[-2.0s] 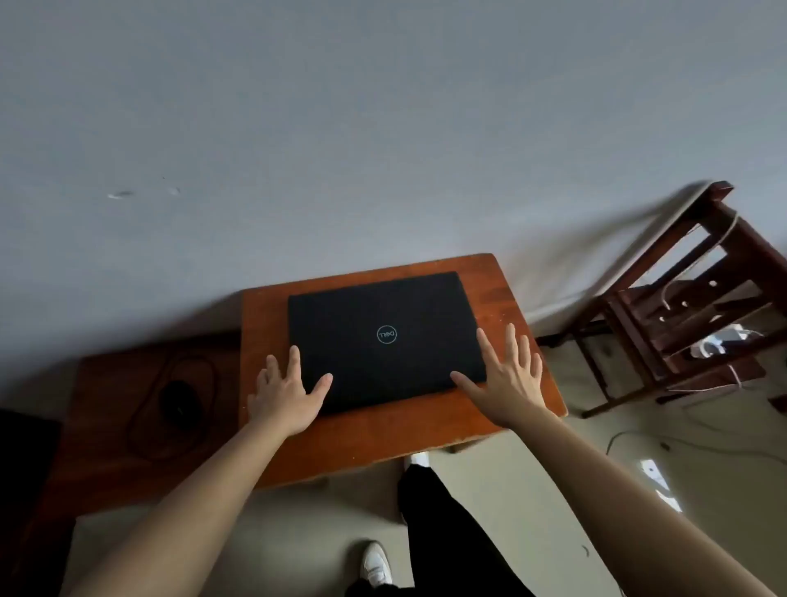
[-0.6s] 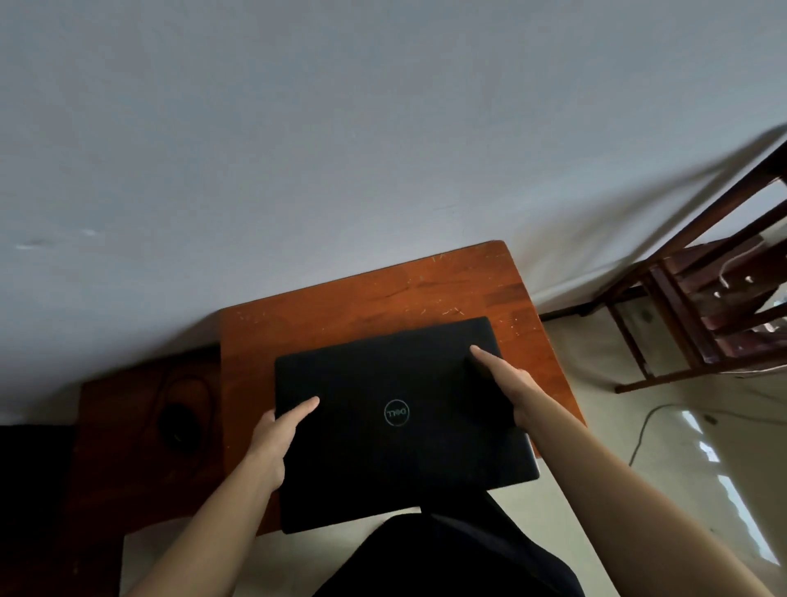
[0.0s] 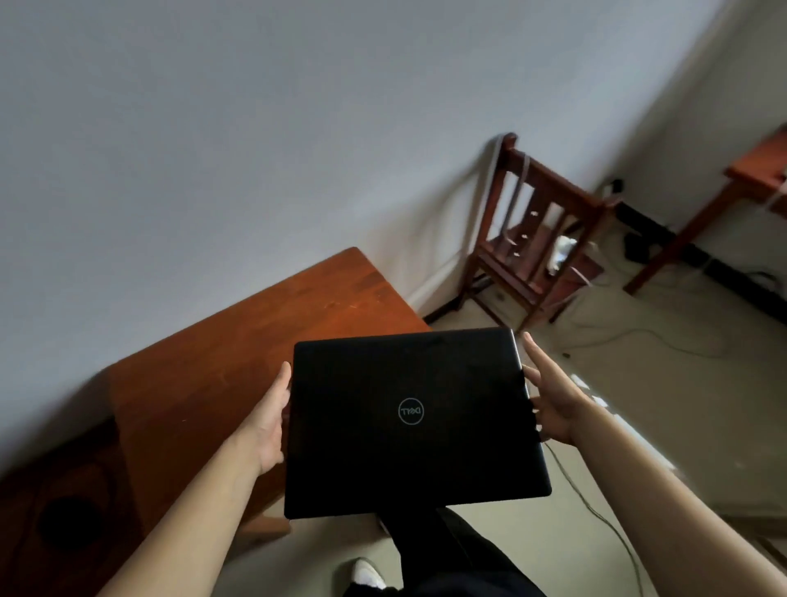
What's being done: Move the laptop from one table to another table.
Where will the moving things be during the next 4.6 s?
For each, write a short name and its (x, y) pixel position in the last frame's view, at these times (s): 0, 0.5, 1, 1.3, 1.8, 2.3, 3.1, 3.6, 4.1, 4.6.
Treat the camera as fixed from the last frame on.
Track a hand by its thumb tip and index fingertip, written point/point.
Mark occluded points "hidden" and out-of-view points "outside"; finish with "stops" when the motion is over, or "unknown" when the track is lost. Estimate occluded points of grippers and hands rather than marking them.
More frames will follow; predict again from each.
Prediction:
black Dell laptop: (412, 421) (632, 435) outside outside outside outside outside outside outside outside
left hand: (291, 361)/(306, 389) (546, 316)/(512, 338) (785, 274)/(740, 302) outside/(762, 273) outside outside outside outside outside outside
right hand: (523, 334)/(507, 361) outside/(752, 443) outside outside outside outside outside outside outside outside

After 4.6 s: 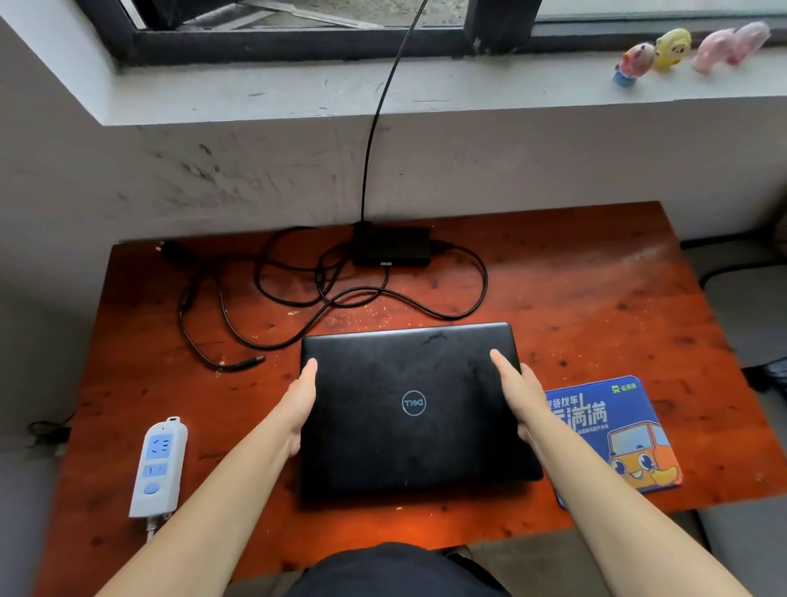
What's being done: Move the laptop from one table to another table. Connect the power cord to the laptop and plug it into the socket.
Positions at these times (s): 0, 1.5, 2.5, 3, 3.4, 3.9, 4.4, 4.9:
left hand: (313, 361)/(314, 385) (316, 386)/(309, 403) (252, 433)/(218, 397) (240, 377)/(243, 351) (245, 378)/(252, 364) (273, 376)/(275, 370) (272, 372)/(275, 365) (273, 369)/(275, 362)
right hand: (495, 349)/(513, 360) (483, 386)/(511, 360) (356, 431)/(363, 367) (302, 449)/(325, 350) (298, 447)/(326, 356) stops

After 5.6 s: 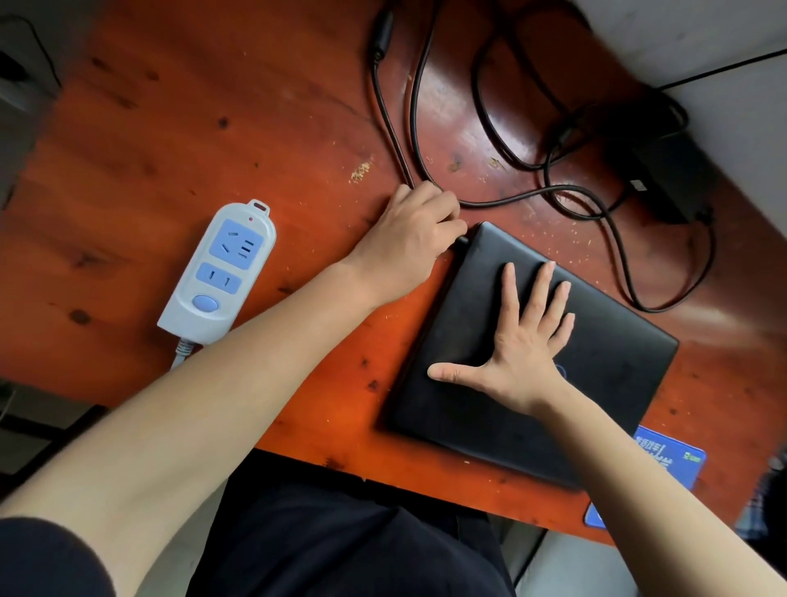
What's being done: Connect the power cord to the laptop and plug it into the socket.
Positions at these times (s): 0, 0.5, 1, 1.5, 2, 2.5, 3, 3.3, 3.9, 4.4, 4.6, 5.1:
black power cord with adapter: (547, 154) (545, 157) (555, 150) (555, 150) (530, 144) (694, 187) (605, 144) (634, 174) (662, 239) (681, 254) (686, 270) (696, 283)
white and blue power strip: (219, 273) (219, 273) (219, 273) (219, 273) (219, 273) (219, 273) (227, 276) (220, 278) (309, 320) (314, 325) (311, 343) (308, 344)
left hand: (444, 231)/(449, 234) (438, 231)/(448, 228) (413, 229)/(377, 170) (409, 230)/(371, 169) (410, 232)/(371, 178) (323, 253)/(286, 183) (246, 312)/(184, 267) (244, 322)/(182, 284) (342, 372)/(274, 318) (334, 385)/(248, 272) (327, 404)/(261, 310) (318, 411)/(245, 351)
right hand: (427, 370)/(504, 267) (429, 371)/(505, 266) (437, 371)/(512, 265) (485, 51)/(489, 35) (530, 31)/(525, 47) (571, 281)/(586, 286) (609, 137)/(550, 200) (522, 211)/(500, 191) (436, 433)/(430, 361) (398, 456)/(421, 340) (413, 487)/(426, 346) (397, 499)/(426, 391)

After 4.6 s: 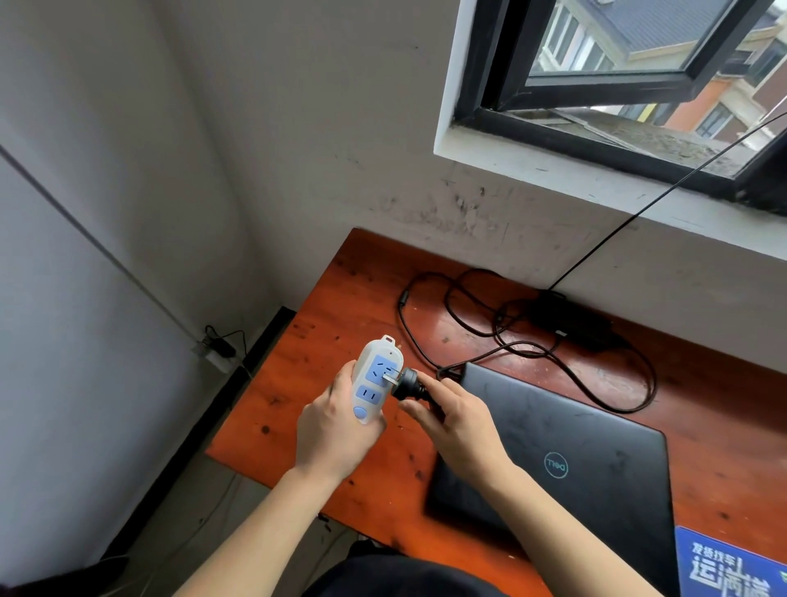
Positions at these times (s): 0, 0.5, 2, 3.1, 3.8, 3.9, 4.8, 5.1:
white and blue power strip: (373, 383) (372, 384) (354, 364) (333, 364) (362, 370) (363, 369) (372, 368) (383, 363)
left hand: (380, 412)/(356, 366) (377, 421)/(350, 381) (367, 391)/(337, 358) (358, 379)/(324, 356) (381, 398)/(360, 358) (385, 396)/(365, 358) (395, 395)/(375, 344) (388, 402)/(387, 335)
right hand: (405, 398)/(409, 364) (401, 404)/(409, 376) (430, 372)/(435, 346) (436, 370)/(422, 343) (404, 381)/(440, 383) (404, 378)/(443, 386) (412, 354)/(432, 396) (408, 347)/(454, 385)

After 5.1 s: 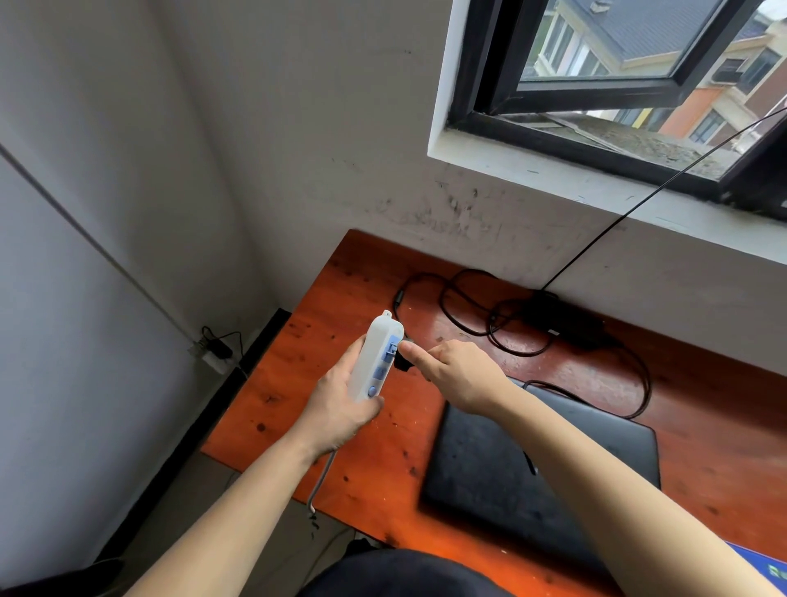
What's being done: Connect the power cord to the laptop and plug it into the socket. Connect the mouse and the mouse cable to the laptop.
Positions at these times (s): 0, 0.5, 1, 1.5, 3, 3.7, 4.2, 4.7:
white and blue power strip: (376, 358) (381, 362) (384, 364) (392, 350) (348, 336) (329, 351) (337, 359) (337, 359)
left hand: (381, 396)/(380, 330) (384, 401)/(391, 336) (397, 399)/(401, 351) (392, 387)/(407, 321) (364, 354)/(330, 326) (349, 365)/(312, 343) (333, 322)/(285, 286) unknown
right hand: (400, 342)/(446, 379) (413, 345)/(424, 390) (415, 334)/(439, 368) (418, 338)/(430, 373) (451, 333)/(463, 354) (438, 368)/(448, 334) (442, 297)/(455, 257) unknown

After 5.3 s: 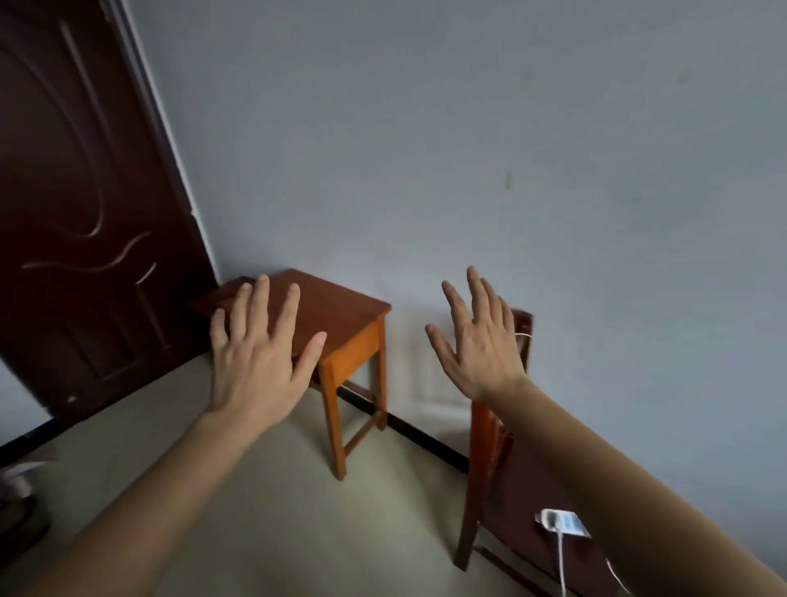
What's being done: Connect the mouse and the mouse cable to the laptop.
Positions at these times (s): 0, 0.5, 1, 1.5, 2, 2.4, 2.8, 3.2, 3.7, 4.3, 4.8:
black wired mouse: hidden hidden hidden (245, 301) (245, 301) (245, 301) (245, 301) (244, 300) (228, 278) (213, 237) (183, 235)
left hand: (317, 335)/(288, 293) (181, 259)/(160, 241) (101, 227)/(82, 213) (140, 204)/(134, 193) (199, 223)/(200, 214) (235, 248)/(244, 241) (247, 284)/(251, 284) (247, 299)/(251, 292) (228, 281)/(233, 273) (208, 245)/(219, 234) (172, 243)/(193, 229)
right hand: (433, 324)/(451, 287) (253, 256)/(263, 236) (166, 227)/(172, 209) (203, 218)/(211, 200) (236, 239)/(247, 232) (258, 262)/(270, 260) (250, 301)/(266, 302) (257, 309)/(272, 304) (247, 290)/(251, 288) (228, 243)/(230, 240) (164, 251)/(167, 248)

